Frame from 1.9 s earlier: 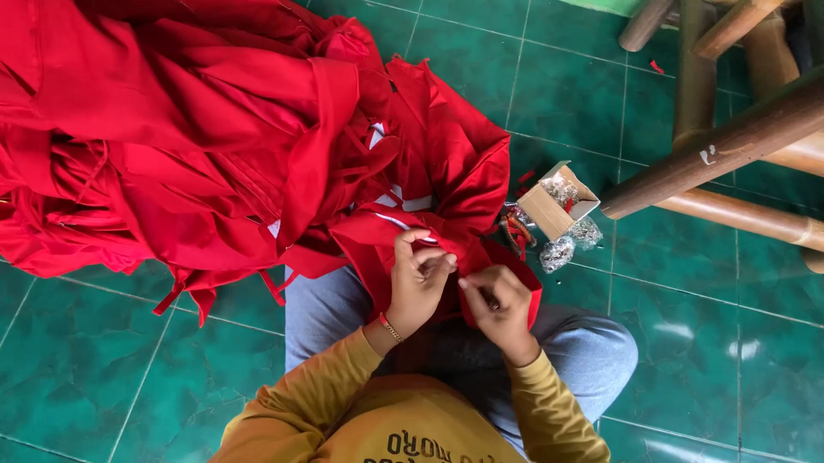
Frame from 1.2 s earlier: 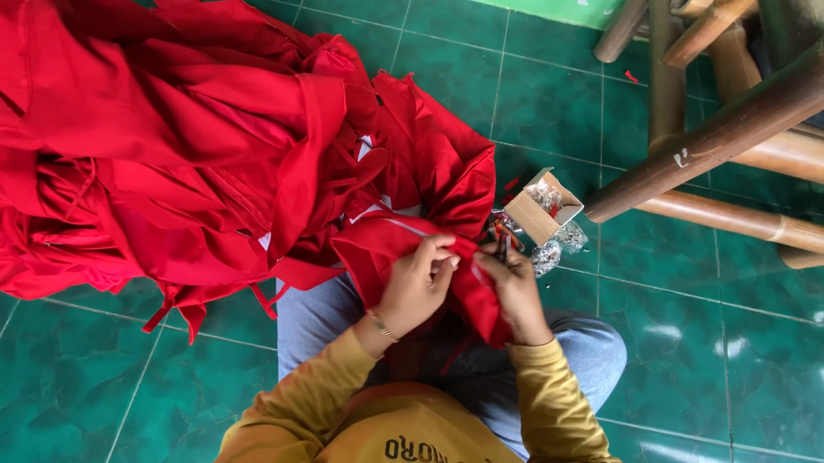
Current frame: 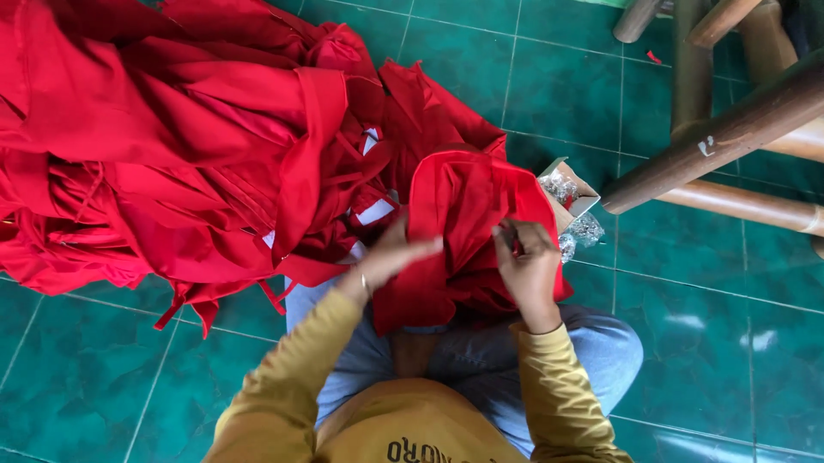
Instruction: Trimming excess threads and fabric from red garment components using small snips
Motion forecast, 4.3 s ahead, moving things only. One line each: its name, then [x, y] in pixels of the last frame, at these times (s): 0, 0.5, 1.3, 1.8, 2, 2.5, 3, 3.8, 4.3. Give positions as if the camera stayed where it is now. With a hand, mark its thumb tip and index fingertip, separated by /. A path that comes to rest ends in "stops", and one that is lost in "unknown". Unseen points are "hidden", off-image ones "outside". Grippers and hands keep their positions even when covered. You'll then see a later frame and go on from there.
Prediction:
small black thread snips: [514, 240] [454, 300] [518, 205] [505, 233] [514, 219] [528, 232] [492, 253] [467, 274] [537, 243]
left hand: [454, 246]/[439, 208] [417, 249]/[432, 237] [458, 266]/[462, 248] [446, 232]/[450, 228] [445, 235]/[448, 230] [447, 238]/[450, 235] [456, 243]/[457, 238] [446, 188]/[420, 169] [432, 202]/[418, 229]
right hand: [494, 229]/[501, 225] [434, 294]/[443, 262] [485, 207]/[495, 216] [477, 243]/[482, 238] [488, 236]/[489, 233] [515, 254]/[541, 216] [473, 255]/[483, 249] [465, 266]/[464, 245] [507, 222]/[506, 250]

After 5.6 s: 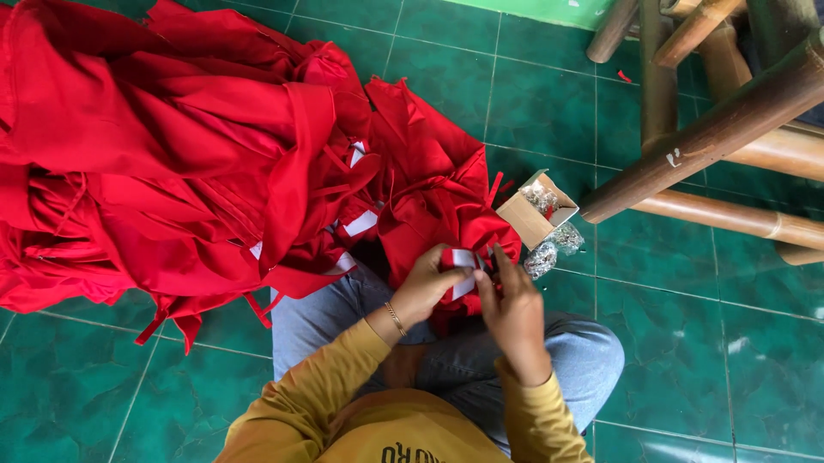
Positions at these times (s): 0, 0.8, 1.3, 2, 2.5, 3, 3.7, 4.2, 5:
small black thread snips: [489, 268] [470, 356] [504, 254] [504, 251] [545, 258] [534, 255] [515, 250] [516, 239] [509, 256]
red garment with white-lined waistband: [444, 219] [440, 248] [438, 253] [438, 259] [442, 252] [443, 252] [454, 144] [433, 49] [426, 118]
left hand: [477, 271]/[467, 257] [398, 223]/[382, 216] [454, 221]/[451, 215] [445, 228]/[450, 219] [510, 352]/[474, 343] [472, 208]/[429, 180] outside [429, 164]/[438, 155] [455, 179]/[461, 164]
right hand: [476, 273]/[492, 247] [446, 377]/[467, 370] [472, 246]/[481, 241] [473, 239]/[475, 241] [517, 265]/[528, 242] [493, 373]/[474, 326] [476, 271]/[466, 240] [497, 233]/[503, 220] [489, 252]/[490, 245]

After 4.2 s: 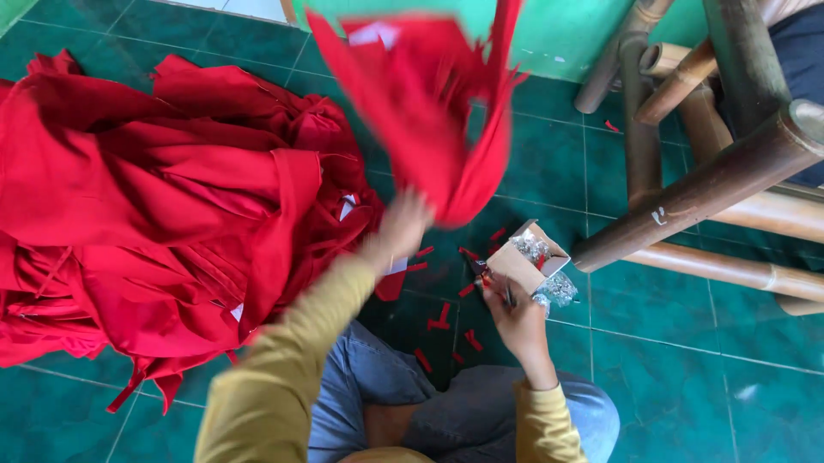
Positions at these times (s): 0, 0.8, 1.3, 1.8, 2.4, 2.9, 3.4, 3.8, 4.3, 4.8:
small black thread snips: [507, 297] [503, 309] [453, 318] [472, 311] [487, 317] [501, 323] [485, 318] stops
red garment with white-lined waistband: [425, 109] [421, 168] [415, 211] [417, 202] [413, 218] [414, 219] [419, 217] [417, 216] [412, 212] [422, 195]
left hand: [422, 217]/[431, 208] [450, 227]/[455, 212] [433, 368]/[437, 370] [428, 303]/[424, 294] [452, 332]/[460, 328] [464, 318]/[466, 309] [473, 313]/[476, 308] [469, 306]/[473, 306] [458, 332]/[459, 328] [449, 228]/[455, 224]
right hand: [488, 291]/[494, 277] [483, 305]/[484, 298] [446, 321]/[451, 316] [445, 310]/[445, 319] [472, 312]/[442, 328] [462, 319]/[469, 312] [474, 318]/[465, 310] [473, 314]/[464, 304] [464, 318]/[471, 309] [468, 310]/[475, 298]

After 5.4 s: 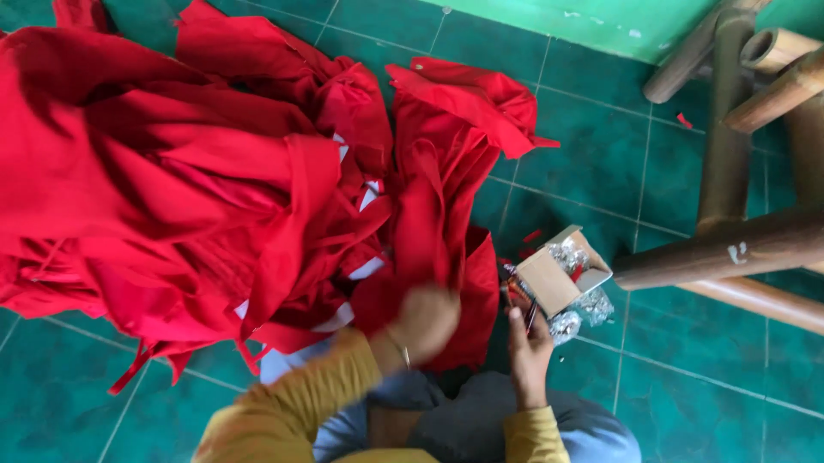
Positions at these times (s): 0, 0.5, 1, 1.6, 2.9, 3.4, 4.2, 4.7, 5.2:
small black thread snips: [529, 318] [509, 330] [471, 340] [519, 367] [479, 375] [525, 343] [512, 329] [530, 325] [533, 326]
red garment with white-lined waistband: [440, 193] [442, 218] [424, 240] [429, 254] [433, 249] [430, 242] [445, 204] [453, 242] [465, 212]
left hand: [445, 308]/[445, 316] [424, 259]/[436, 245] [414, 308]/[433, 306] [473, 355]/[467, 354] [469, 371]/[473, 362] outside/[449, 460] [460, 260]/[420, 213] [485, 128]/[472, 64] [523, 3]/outside
right hand: [515, 310]/[515, 294] [491, 324]/[499, 317] [452, 329]/[455, 328] [480, 353]/[489, 346] [470, 370]/[465, 374] [504, 354]/[526, 331] [500, 329]/[509, 319] [519, 322]/[529, 312] [525, 324]/[534, 315]

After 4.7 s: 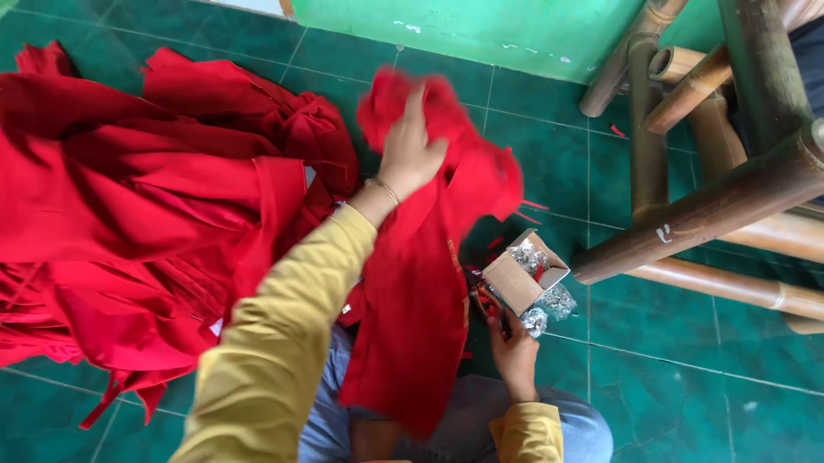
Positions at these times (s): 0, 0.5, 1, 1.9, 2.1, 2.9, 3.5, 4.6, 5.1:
small black thread snips: [503, 324] [507, 325] [504, 326] [484, 326] [482, 325] [492, 342] [499, 344] [438, 324] [439, 334]
red garment with white-lined waistband: [418, 238] [423, 207] [509, 99] [476, 133] stops
red garment with belt loops: hidden hidden hidden [235, 213] [278, 258] [301, 272] [307, 275] stops
left hand: [440, 143]/[423, 89] [458, 37]/outside [529, 31]/[515, 44] [351, 201]/[344, 188] [396, 310]/[407, 294] [439, 329]/[438, 332] [410, 330]/[384, 283] [396, 343]/[376, 325] [388, 341]/[372, 317]
right hand: [493, 322]/[501, 312] [499, 323]/[507, 314] [495, 322]/[504, 314] [467, 325]/[473, 324] [472, 320]/[444, 324] [475, 334]/[462, 328] [473, 336]/[471, 344] [414, 327]/[410, 332] [409, 337]/[410, 332]

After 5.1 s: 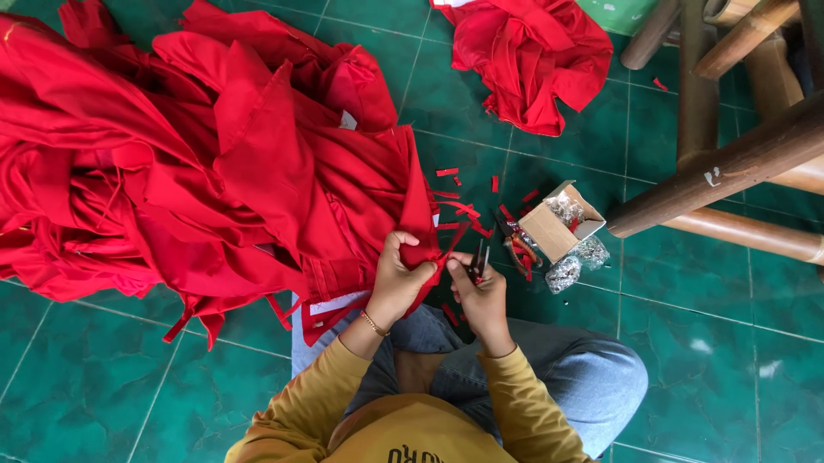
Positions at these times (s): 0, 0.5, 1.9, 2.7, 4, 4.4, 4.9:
small black thread snips: [480, 260] hidden [482, 270] [460, 273] [558, 277] [602, 265] [508, 251]
red garment with belt loops: [358, 206] [356, 207] [365, 208] [367, 210] [395, 221] [435, 218] [382, 225]
left hand: [433, 265]/[417, 243] [436, 263]/[417, 239] [452, 263]/[454, 255] [453, 261]/[451, 255] [335, 212]/[322, 203] [401, 269]/[411, 220] [477, 353]/[474, 351]
right hand: [452, 262]/[452, 259] [478, 257]/[474, 255] [458, 270]/[473, 254] [457, 283]/[458, 263] [532, 276]/[529, 272] [564, 261]/[567, 254] [475, 251]/[482, 242]

